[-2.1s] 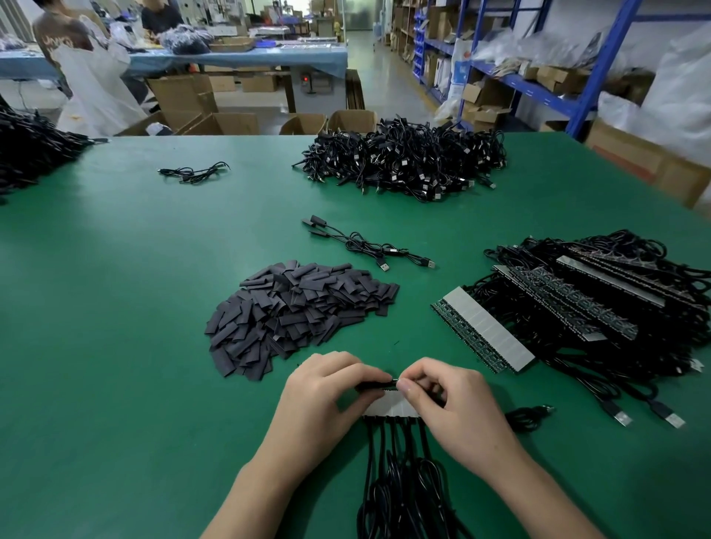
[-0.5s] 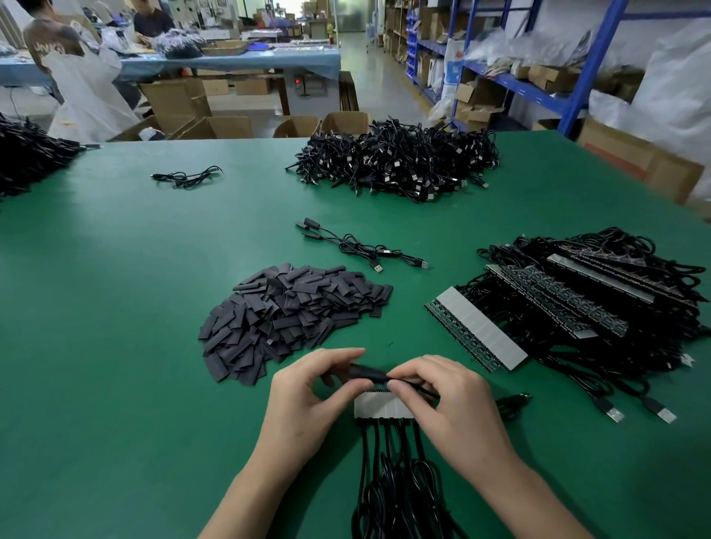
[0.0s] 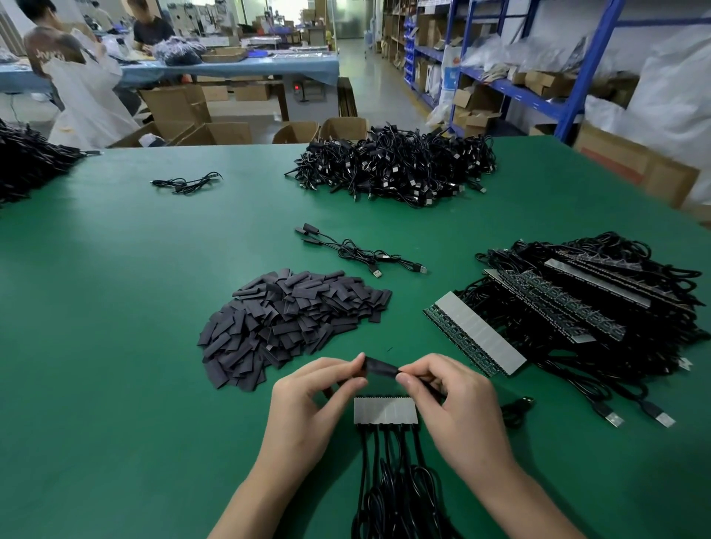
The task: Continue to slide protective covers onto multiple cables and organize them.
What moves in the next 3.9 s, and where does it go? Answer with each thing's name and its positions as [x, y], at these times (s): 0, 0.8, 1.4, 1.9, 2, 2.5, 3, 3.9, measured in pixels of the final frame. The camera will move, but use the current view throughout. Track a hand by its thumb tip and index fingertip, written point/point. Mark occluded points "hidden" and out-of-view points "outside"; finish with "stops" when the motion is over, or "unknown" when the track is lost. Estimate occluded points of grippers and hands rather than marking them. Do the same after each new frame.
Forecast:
circuit board panel with attached black cables: [391, 461] [391, 461] [390, 455] [379, 445] [384, 446] [385, 462] [382, 468] [384, 470]
black USB cable with small circuit board: [435, 392] [428, 394] [393, 246] [369, 241] stops
dark gray protective sleeve: [380, 368] [344, 350] [332, 227] [309, 234] stops
left hand: [361, 379]/[365, 355] [324, 352]/[324, 340] [381, 434]/[366, 390] [361, 411]/[353, 371] [363, 408]/[355, 368] [362, 376]/[341, 411] [364, 369]/[370, 416] [366, 368]/[379, 417]
right hand: [400, 378]/[404, 384] [399, 388]/[402, 384] [375, 245]/[377, 252] [361, 334]/[356, 351] [368, 366]/[369, 375] [368, 399]/[377, 404] [360, 391]/[370, 409] [365, 394]/[378, 409]

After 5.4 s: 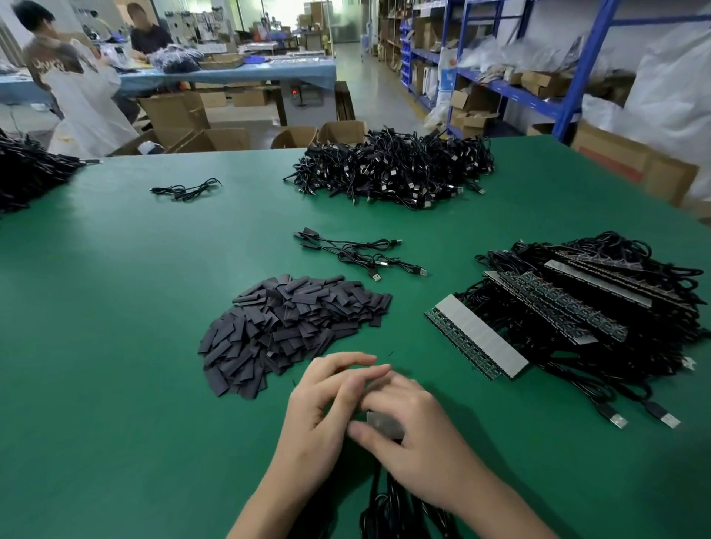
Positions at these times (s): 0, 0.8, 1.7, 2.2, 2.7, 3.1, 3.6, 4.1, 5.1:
black USB cable with small circuit board: hidden [438, 372] [433, 395] [429, 396] stops
dark gray protective sleeve: hidden hidden [355, 383] [348, 386] [349, 391] [352, 394] [357, 398] [359, 400] [362, 392]
left hand: [356, 369]/[386, 366] [339, 333]/[318, 316] [361, 390]/[365, 373] [357, 394]/[361, 375] [359, 398]/[364, 382] [361, 398]/[366, 381] [365, 403]/[372, 387] [367, 401]/[373, 384] [371, 398]/[372, 382]
right hand: [344, 426]/[344, 415] [409, 358]/[424, 383] [391, 382]/[395, 387] [385, 389]/[393, 395] [381, 397]/[391, 396] [382, 399]/[391, 394] [384, 397]/[392, 392] [378, 401]/[386, 398] [390, 387]/[392, 399]

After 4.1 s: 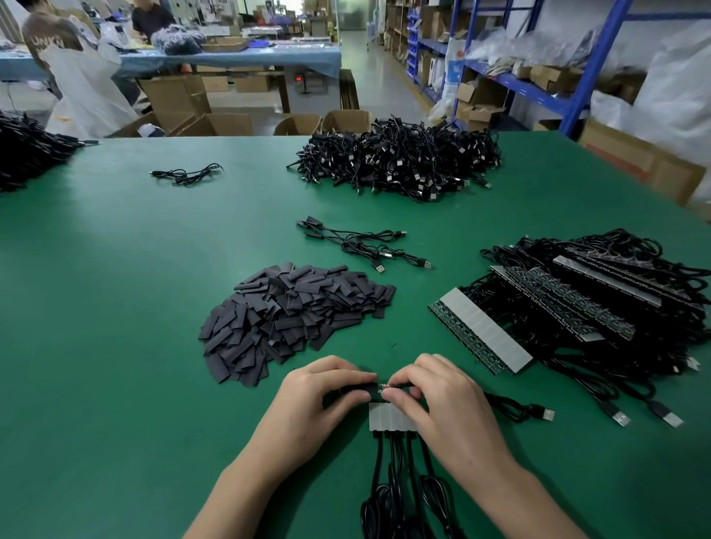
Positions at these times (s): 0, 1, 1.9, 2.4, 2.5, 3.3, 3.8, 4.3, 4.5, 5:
circuit board panel with attached black cables: [397, 468] [397, 468] [397, 468] [397, 468] [397, 468] [403, 459] [403, 453] [392, 455] [391, 458] [387, 461]
black USB cable with small circuit board: [429, 392] [431, 393] [432, 391] [427, 394] [426, 396] [402, 240] [369, 241] stops
dark gray protective sleeve: [362, 390] [365, 383] [378, 361] [373, 363] [366, 360] [329, 214] hidden hidden hidden hidden
left hand: [370, 392]/[376, 375] [375, 388]/[376, 373] [359, 369]/[362, 344] [354, 360]/[358, 346] [347, 355]/[350, 341] [390, 410]/[375, 370] [386, 426]/[376, 387] [378, 386]/[371, 383] [374, 374]/[351, 410] [379, 371]/[365, 409]
right hand: [381, 392]/[389, 389] [393, 379]/[395, 391] [395, 375]/[395, 380] [386, 379]/[387, 379] [385, 385]/[381, 375] [381, 236]/[380, 243] [362, 274]/[360, 274] [376, 392]/[380, 398] [374, 395]/[381, 406] [372, 393]/[381, 404]

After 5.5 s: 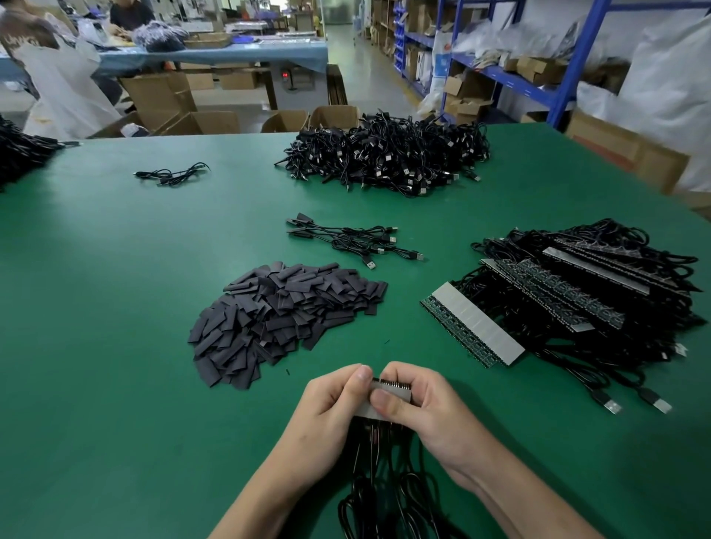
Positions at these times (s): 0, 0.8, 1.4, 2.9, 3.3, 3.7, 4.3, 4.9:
circuit board panel with attached black cables: [383, 460] [377, 477] [399, 456] stops
black USB cable with small circuit board: hidden hidden [502, 398] [437, 390] stops
dark gray protective sleeve: hidden hidden hidden [372, 380] [378, 386] [380, 388] stops
left hand: [367, 367]/[375, 399] [354, 355]/[380, 346] [289, 325]/[296, 308] [381, 390]/[377, 369] [390, 398]/[388, 375] [391, 400]/[389, 374] [393, 403]/[390, 373] [392, 402]/[389, 382]
right hand: [366, 392]/[376, 402] [350, 412]/[345, 393] [473, 309]/[480, 335] [398, 380]/[389, 385] [394, 384]/[389, 392] [393, 385]/[388, 388] [394, 385]/[389, 387] [391, 389]/[388, 399]

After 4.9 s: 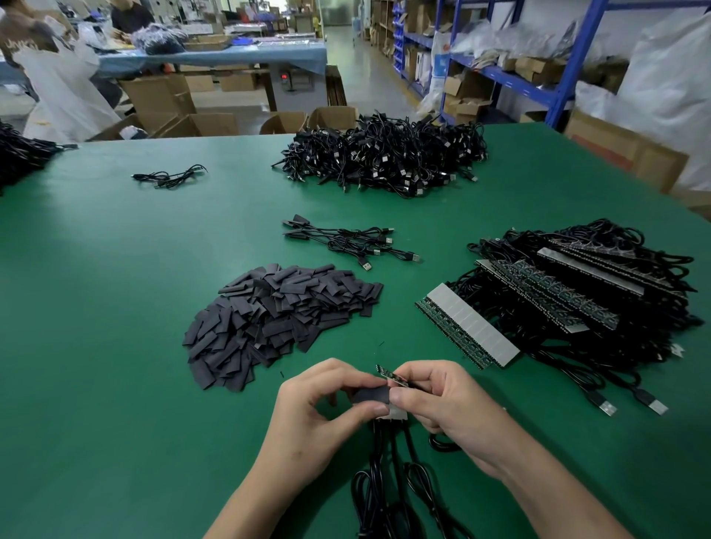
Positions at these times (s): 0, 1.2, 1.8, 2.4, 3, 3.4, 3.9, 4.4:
dark gray protective sleeve: [372, 395] [361, 386] [352, 382] [354, 380] [357, 389] [356, 387] [361, 391] [360, 392]
left hand: [384, 404]/[382, 384] [371, 392]/[371, 381] [361, 383]/[360, 383] [366, 387]/[364, 371] [371, 399]/[369, 381] stops
right hand: [383, 391]/[381, 401] [394, 376]/[394, 395] [395, 372]/[402, 405] [398, 374]/[402, 403] [393, 378]/[406, 410] [391, 381]/[402, 414] [392, 383]/[391, 398] [394, 386]/[392, 403]

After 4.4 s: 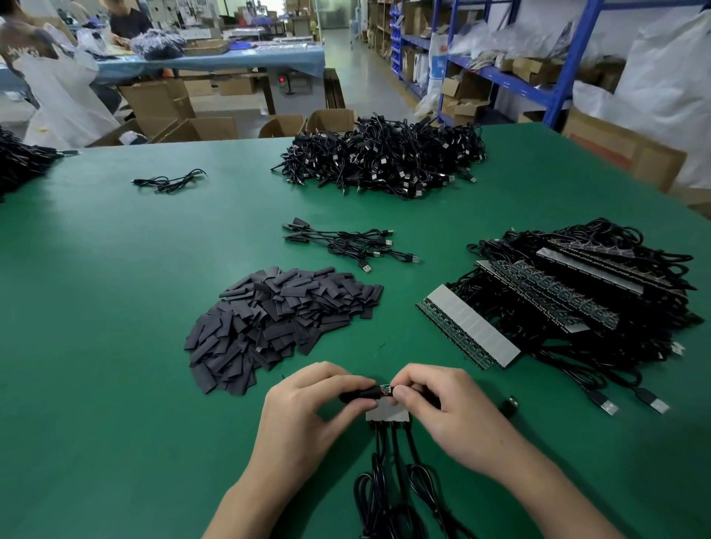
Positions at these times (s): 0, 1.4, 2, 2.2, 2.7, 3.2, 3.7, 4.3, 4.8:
black USB cable with small circuit board: [431, 398] [429, 405] [418, 398] [412, 397] [421, 378] [355, 202] [337, 231] stops
dark gray protective sleeve: [361, 395] [380, 364] [348, 356] [336, 350] [347, 342] [299, 190] [291, 225] stops
left hand: [375, 398]/[372, 384] [367, 381]/[367, 333] [327, 355]/[329, 337] [313, 349]/[314, 333] [316, 348]/[316, 336] [330, 353]/[341, 363] [317, 356]/[323, 320] [371, 386]/[368, 407] [369, 377]/[365, 409]
right hand: [395, 389]/[393, 405] [390, 374]/[389, 394] [386, 397]/[381, 380] [396, 386]/[389, 386] [389, 376]/[389, 385] [330, 200]/[337, 192] [358, 370]/[362, 362] [373, 404]/[383, 380] [367, 402]/[375, 405]

